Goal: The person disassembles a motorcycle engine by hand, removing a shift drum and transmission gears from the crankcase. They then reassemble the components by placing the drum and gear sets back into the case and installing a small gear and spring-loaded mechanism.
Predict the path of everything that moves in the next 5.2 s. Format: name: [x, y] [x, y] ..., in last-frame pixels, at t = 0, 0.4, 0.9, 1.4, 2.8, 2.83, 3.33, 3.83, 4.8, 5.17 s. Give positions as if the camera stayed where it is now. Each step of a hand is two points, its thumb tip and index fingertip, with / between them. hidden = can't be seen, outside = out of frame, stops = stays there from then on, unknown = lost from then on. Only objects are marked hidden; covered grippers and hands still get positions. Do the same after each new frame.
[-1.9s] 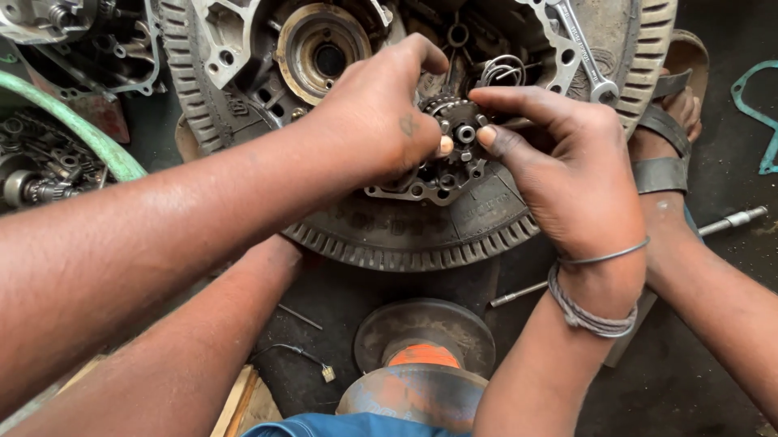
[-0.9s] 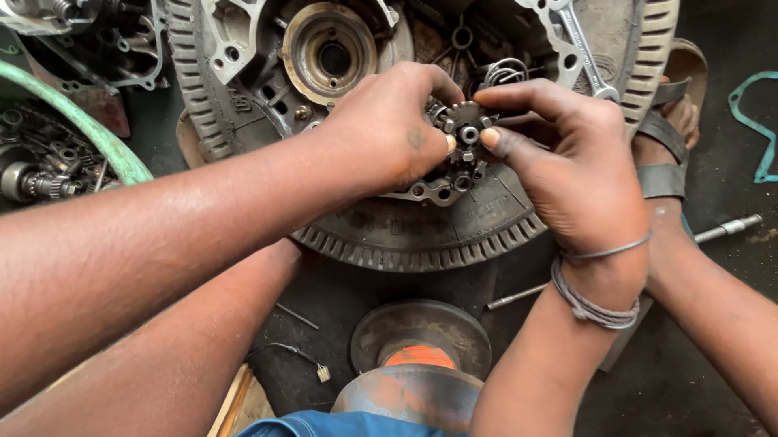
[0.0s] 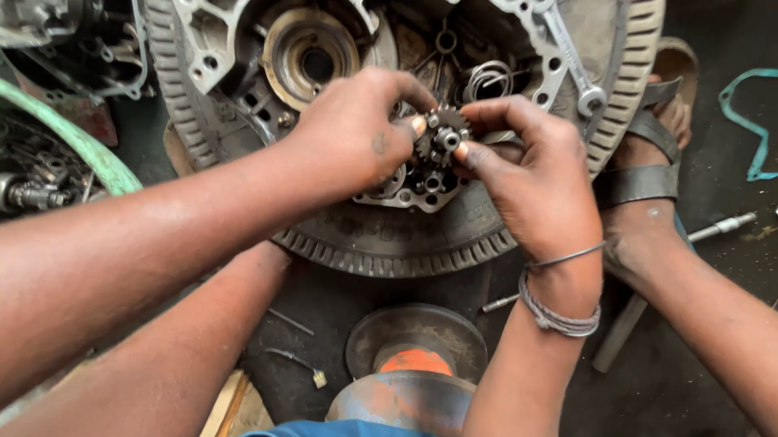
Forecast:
grooved steel shift drum: [389, 182] [389, 182] [389, 182] [389, 182] [389, 182] [389, 182] [391, 160] [388, 156] hidden hidden
left hand: [411, 128]/[424, 106] [417, 135]/[413, 103] [412, 125]/[408, 101] [408, 132]/[411, 97] [370, 194]/[397, 129] [373, 196]/[393, 129] [384, 192]/[401, 136] [405, 177]/[385, 118] unknown
right hand: [465, 149]/[462, 118] [452, 160]/[469, 126] [435, 180]/[477, 114] [440, 174]/[484, 104] [430, 169]/[496, 88] [430, 169]/[496, 88] [432, 169]/[491, 103] [426, 171]/[484, 108] [454, 173]/[464, 185] [448, 160]/[428, 172]

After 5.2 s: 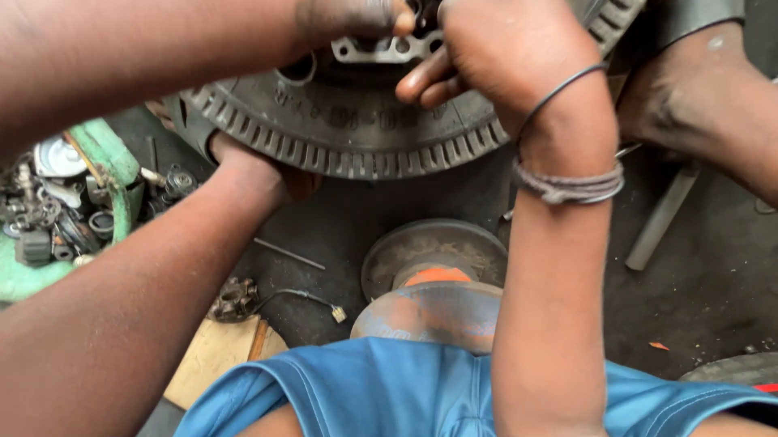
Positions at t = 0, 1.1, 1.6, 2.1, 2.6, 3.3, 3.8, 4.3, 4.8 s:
left hand: [242, 111]/[287, 97] [316, 46]/outside [327, 18]/outside [334, 29]/outside [320, 46]/outside [313, 24]/outside [319, 32]/outside [320, 28]/outside [306, 28]/outside
right hand: [427, 11]/[406, 36] [408, 4]/outside outside outside outside outside outside stops

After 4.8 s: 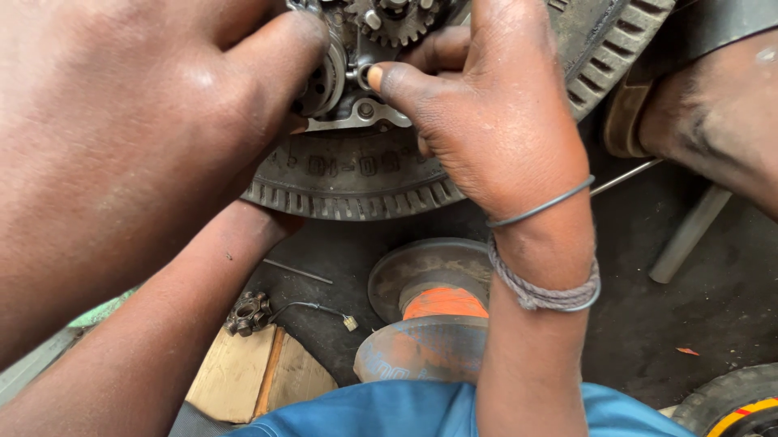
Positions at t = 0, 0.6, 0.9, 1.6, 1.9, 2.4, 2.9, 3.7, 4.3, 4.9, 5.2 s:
transmission gear cluster on shaft: [393, 10] [395, 16] [393, 18] [389, 15] [393, 17] [398, 12] [393, 3] [376, 11] [379, 33] [368, 18] [368, 16]
grooved steel shift drum: [321, 80] [325, 87] [321, 86] [319, 82] [325, 87] [329, 89] [331, 88] hidden hidden [289, 109] [294, 111]
left hand: [266, 143]/[264, 75] [245, 136]/[264, 73] [262, 143]/[261, 74] [277, 133]/[268, 79] [273, 157]/[276, 83] [266, 146]/[279, 83] [264, 107]/[266, 68] [232, 126]/[259, 51] [279, 184]/[310, 92] [280, 174]/[334, 59] [274, 172]/[341, 64]
right hand: [380, 73]/outside [373, 75]/outside [377, 83]/outside [370, 71]/outside [371, 73]/outside [382, 74]/outside [398, 56]/outside [412, 87]/outside [393, 109]/outside [377, 114]/outside [376, 109]/outside

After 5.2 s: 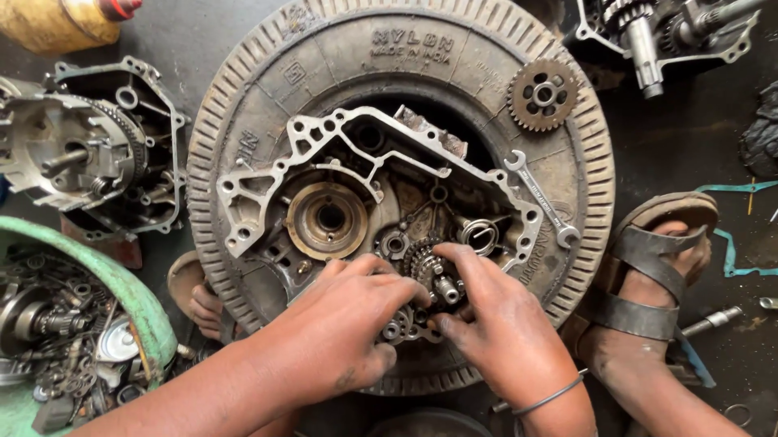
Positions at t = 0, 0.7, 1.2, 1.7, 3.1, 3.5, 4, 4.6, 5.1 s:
transmission gear cluster on shaft: [438, 276] [438, 275] [436, 275] [432, 269] [435, 266] [436, 262] [436, 263] [435, 262] [437, 253]
grooved steel shift drum: [395, 324] [390, 319] [396, 318] [387, 313] [393, 286] [400, 280] [394, 291] [404, 282] hidden
left hand: [379, 360]/[425, 303] [382, 355]/[412, 296] [382, 348]/[409, 291] [375, 349]/[400, 283] [346, 340]/[393, 287] [344, 342]/[406, 298] [360, 342]/[399, 288] [378, 339]/[406, 295] [378, 322]/[399, 297]
right hand: [437, 324]/[438, 244] [436, 320]/[438, 242] [429, 321]/[434, 242] [434, 316]/[440, 240] [416, 299]/[439, 235] [419, 294]/[442, 229] [419, 296]/[443, 229] [424, 294]/[442, 231] [448, 296]/[447, 223]

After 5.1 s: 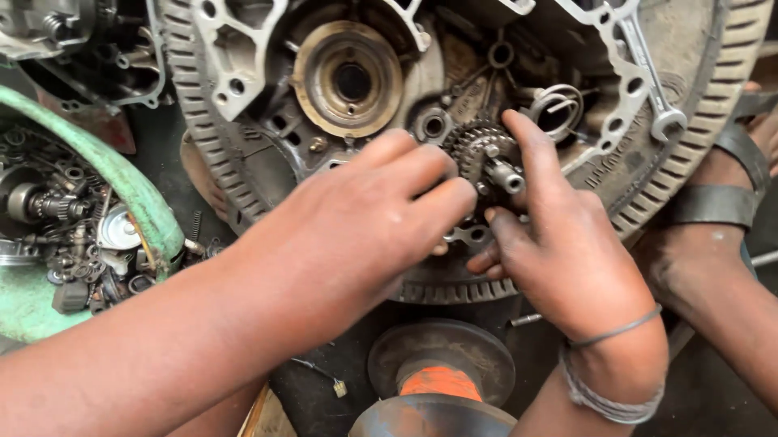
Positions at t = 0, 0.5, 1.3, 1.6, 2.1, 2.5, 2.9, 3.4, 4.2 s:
transmission gear cluster on shaft: [489, 160] [479, 165] [483, 174] [484, 175] [484, 174] [484, 172] [483, 169] [494, 175] [488, 173]
grooved steel shift drum: hidden hidden hidden [434, 225] [426, 228] [434, 187] hidden hidden hidden
left hand: [412, 244]/[445, 212] [412, 252]/[428, 217] [387, 253]/[407, 223] [430, 261]/[411, 207] [428, 263]/[404, 198] [368, 266]/[397, 226] [369, 252]/[390, 216] [419, 244]/[428, 216] [372, 245]/[382, 222]
right hand: [497, 217]/[508, 120] [483, 232]/[500, 120] [489, 232]/[492, 118] [487, 231]/[494, 115] [488, 231]/[497, 121] [472, 227]/[494, 108] [475, 224]/[490, 113] [475, 229]/[494, 124] [472, 227]/[491, 130]

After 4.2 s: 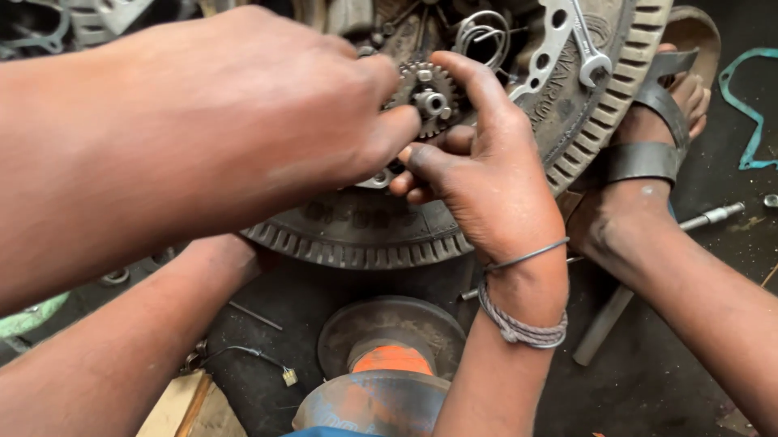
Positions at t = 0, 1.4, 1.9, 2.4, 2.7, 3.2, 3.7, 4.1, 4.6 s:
grooved steel shift drum: hidden hidden [357, 131] [367, 126] [372, 123] [380, 118] [376, 121] [377, 134] [366, 145]
left hand: [306, 161]/[316, 134] [326, 148]/[323, 100] [355, 162]/[332, 83] [325, 127]/[337, 105] [360, 145]/[337, 85] [360, 125]/[308, 100] [371, 137]/[329, 83] [370, 151]/[338, 90] [364, 170]/[341, 109]
right hand: [412, 154]/[432, 58] [398, 145]/[422, 43] [406, 146]/[445, 41] [411, 151]/[444, 50] [415, 148]/[450, 45] [415, 137]/[449, 42] [409, 129]/[454, 50] [409, 136]/[456, 47] [400, 147]/[437, 66]

